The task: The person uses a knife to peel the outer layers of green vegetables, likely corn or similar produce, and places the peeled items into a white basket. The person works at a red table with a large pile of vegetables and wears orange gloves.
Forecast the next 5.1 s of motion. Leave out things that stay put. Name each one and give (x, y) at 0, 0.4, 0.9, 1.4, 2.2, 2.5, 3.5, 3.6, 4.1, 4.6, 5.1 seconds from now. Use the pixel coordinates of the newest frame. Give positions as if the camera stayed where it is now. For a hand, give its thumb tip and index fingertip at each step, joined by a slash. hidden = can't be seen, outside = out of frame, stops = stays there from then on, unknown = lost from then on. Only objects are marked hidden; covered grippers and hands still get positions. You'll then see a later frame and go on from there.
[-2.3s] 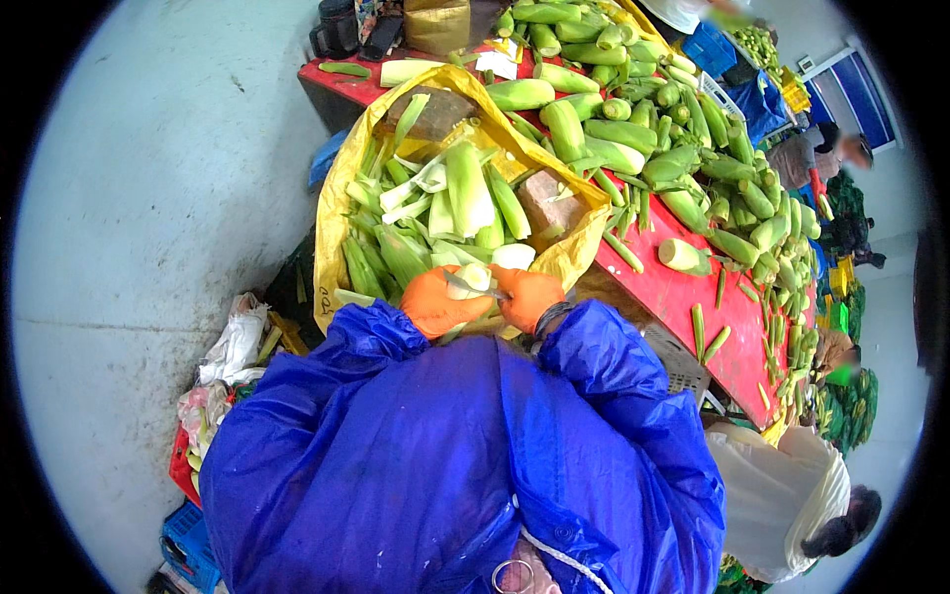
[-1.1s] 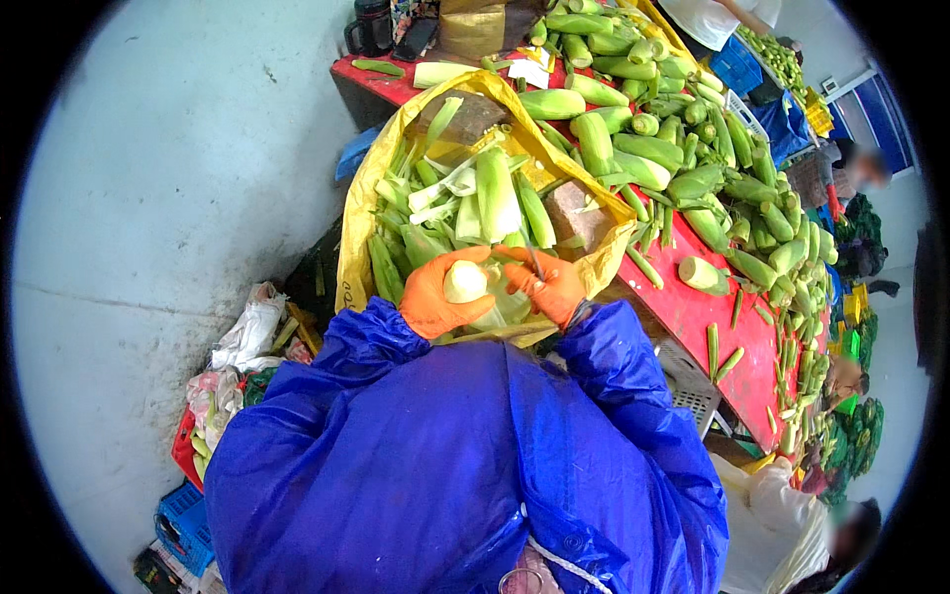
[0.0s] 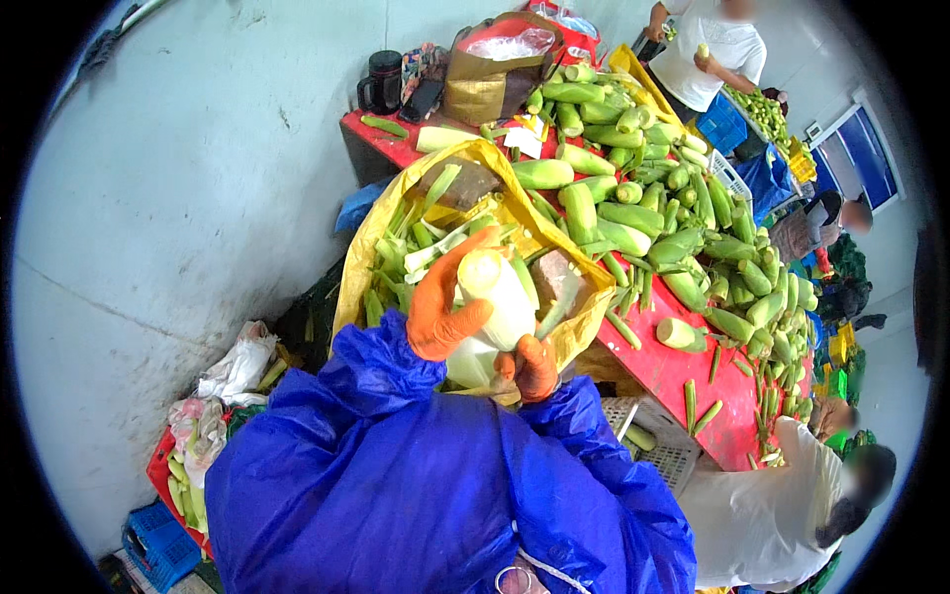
knife: (543, 330) (601, 309) (559, 297) (554, 295) (567, 286) (498, 273) (592, 370) (611, 390) (651, 430) (619, 390) (492, 334)
pale ear of corn: (493, 294) (500, 318) (507, 327) (498, 323) (466, 309) (323, 347) hidden hidden hidden hidden hidden
ear of corn: (579, 211) (579, 211) (579, 211) (579, 211) (579, 211) (579, 211) (579, 211) (579, 211) (579, 211) (571, 209) (477, 289)
left hand: (497, 323)/(499, 245) (520, 340)/(516, 268) (517, 355)/(520, 277) (511, 361)/(505, 273) (472, 336)/(471, 285) (347, 351)/(316, 316) (481, 266)/(480, 240) (522, 254)/(522, 230) (566, 229)/(589, 221) (577, 231)/(563, 191) (454, 246)/(498, 256)
right hand: (524, 335)/(495, 325) (556, 322)/(538, 327) (533, 331)/(525, 349) (522, 328)/(513, 345) (511, 310)/(485, 332) (467, 298)/(448, 315) (556, 389)/(530, 386) (580, 403)/(555, 399) (628, 434)/(606, 428) (603, 400)/(576, 398) (526, 333)/(515, 268)

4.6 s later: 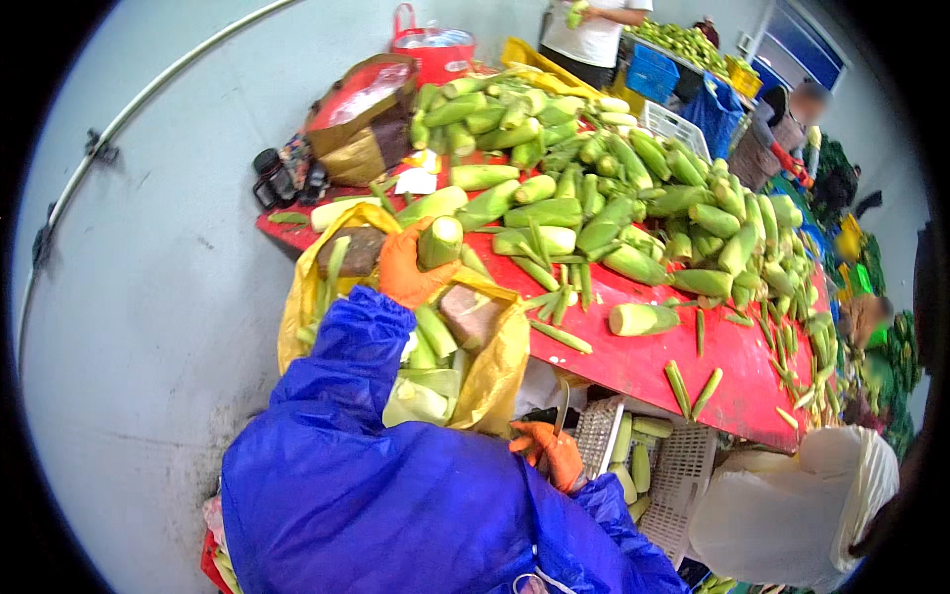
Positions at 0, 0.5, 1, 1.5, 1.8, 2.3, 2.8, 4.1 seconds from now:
knife: (561, 408) (378, 398) (378, 378) (372, 411) (369, 372) (471, 276) (387, 357) hidden
ear of corn: (439, 242) (368, 356) (367, 381) (374, 407) (367, 409) (326, 416) (369, 399) (338, 338)
left hand: (452, 263)/(430, 227) (333, 324)/(380, 317) (344, 348)/(378, 344) (347, 371)/(378, 378) (345, 372)/(379, 378) (293, 385)/(341, 366) (354, 375)/(376, 365) (298, 308)/(337, 306)
right hand: (540, 426)/(518, 427) (416, 387)/(371, 333) (395, 399)/(374, 343) (382, 416)/(367, 389) (372, 391)/(381, 391) (441, 295)/(439, 311) (384, 396)/(395, 397) (403, 369)/(402, 369)

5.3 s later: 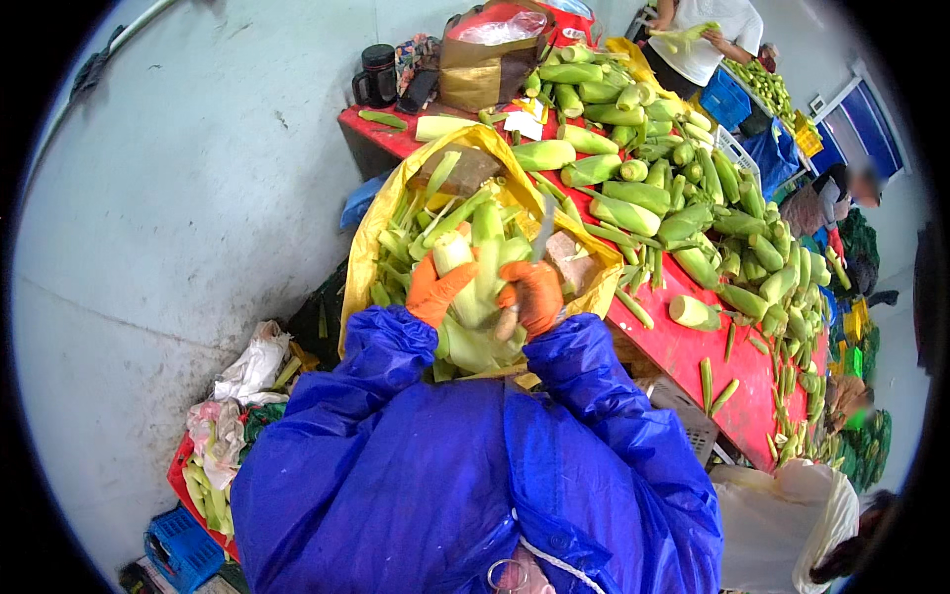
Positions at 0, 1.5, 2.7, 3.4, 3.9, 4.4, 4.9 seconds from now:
knife: (543, 233) hidden hidden (638, 190) (635, 187) (472, 317) (483, 333)
ear of corn: (460, 275) (660, 341) hidden hidden hidden hidden hidden
ear of corn: (625, 215) (625, 215) (625, 215) (635, 193) (571, 238) (459, 289) (472, 308)
left hand: (470, 265)/(460, 229) (504, 308)/(510, 259) (496, 321)/(486, 300) (423, 345)/(410, 315) (445, 254)/(439, 245) (444, 283)/(465, 263) (460, 277)/(476, 278)
right hand: (514, 264)/(503, 271) (713, 368)/(699, 350) (667, 297)/(670, 288) (633, 214)/(646, 198) (608, 203)/(592, 205) (512, 317)/(486, 258) (517, 328)/(482, 272)

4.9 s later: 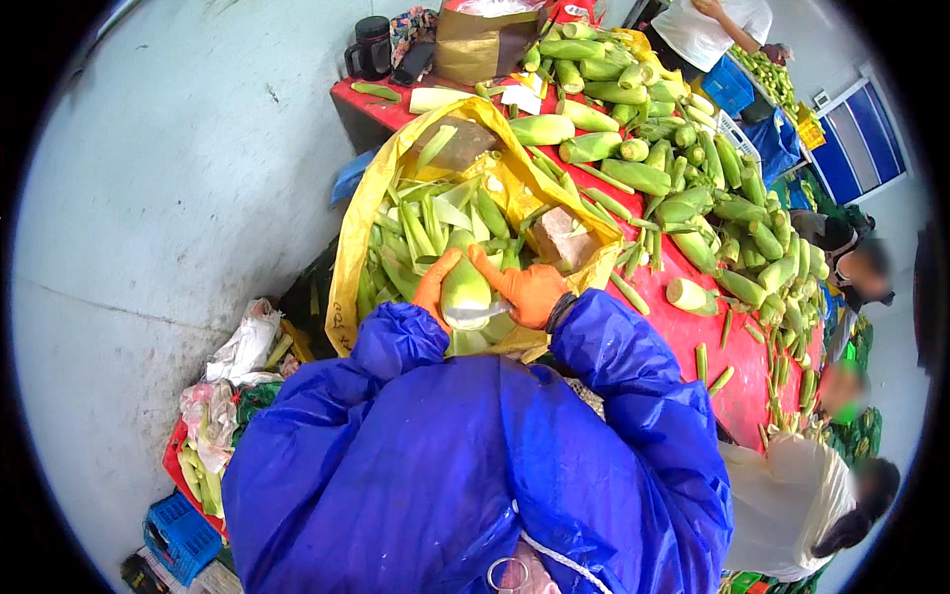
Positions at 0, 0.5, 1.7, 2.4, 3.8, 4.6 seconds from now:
knife: (475, 312) (456, 289) (497, 243) (505, 235) (521, 218) hidden
ear of corn: (465, 285) (459, 300) (466, 288) (458, 265) (460, 249) (476, 235)
left hand: (452, 254)/(469, 254) (452, 269)/(465, 262) (464, 263)/(467, 259) (464, 252)/(464, 241) (464, 238)/(455, 217) (489, 272)/(459, 196)
right hand: (510, 306)/(475, 249) (473, 305)/(465, 264) (480, 278)/(483, 280) (483, 281)/(481, 282) (489, 258)/(485, 257) (471, 238)/(477, 214)

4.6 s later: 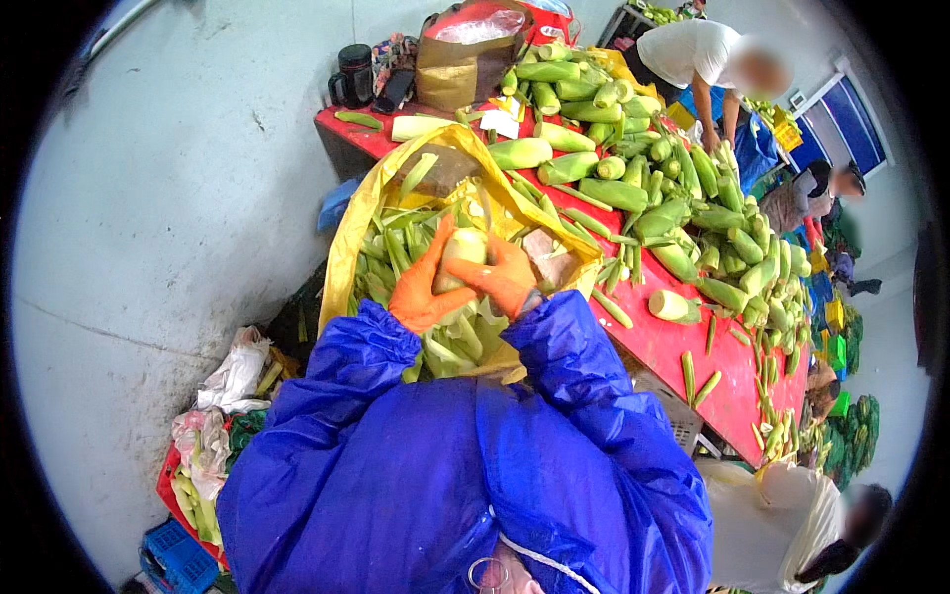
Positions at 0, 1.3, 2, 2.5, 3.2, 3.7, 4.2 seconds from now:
knife: hidden hidden (619, 262) (466, 311) (440, 286) (445, 282) hidden
ear of corn: (674, 307) (674, 307) (590, 265) (466, 292) (440, 304) (443, 293) (440, 313)
left hand: (475, 295)/(444, 222) (453, 283)/(449, 256) (510, 243)/(519, 243) (475, 305)/(466, 271) (419, 274)/(446, 265) (438, 292)/(436, 265) (410, 278)/(446, 283)
right hand: (457, 263)/(462, 240) (680, 329)/(673, 336) (600, 267)/(585, 277) (497, 322)/(485, 260) (438, 310)/(442, 268) (458, 277)/(457, 276) (516, 261)/(504, 280)

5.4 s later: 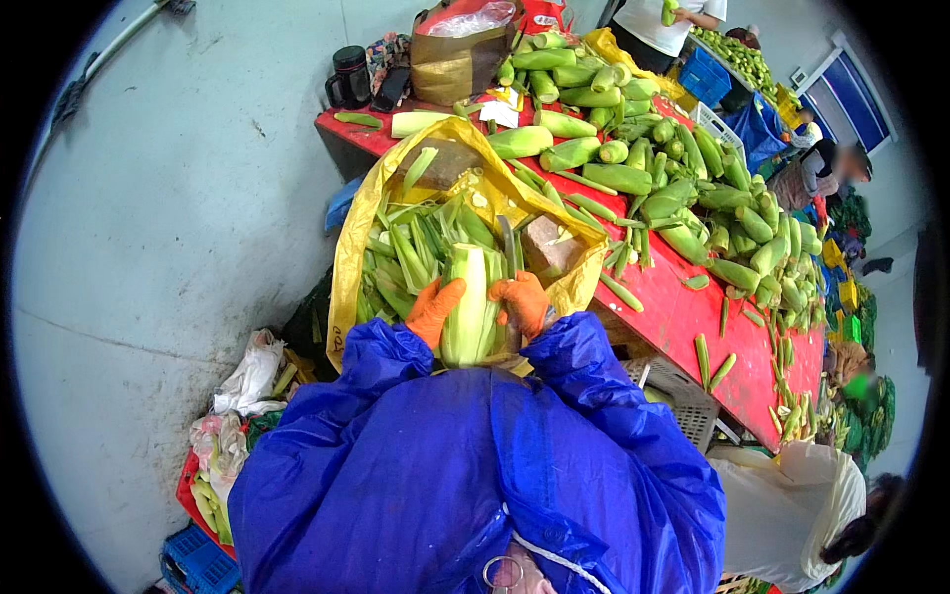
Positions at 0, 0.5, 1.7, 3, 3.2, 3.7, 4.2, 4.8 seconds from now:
knife: (509, 247) (509, 251) (466, 243) hidden hidden (491, 262) (568, 240) (612, 256)
ear of corn: (468, 304) (461, 290) (440, 295) (458, 267) (460, 266) (459, 265) (494, 253) (540, 270)
left hand: (457, 283)/(469, 277) (457, 267)/(472, 260) (441, 283)/(445, 255) (448, 236)/(446, 223) (441, 239)/(439, 218) (430, 236)/(449, 237) (374, 226)/(390, 221) (485, 311)/(489, 269)
right hand: (490, 288)/(485, 290) (495, 291)/(485, 296) (451, 280)/(465, 279) (456, 304)/(467, 277) (458, 305)/(464, 283) (463, 302)/(461, 285) (528, 239)/(521, 229) (566, 267)/(566, 234)

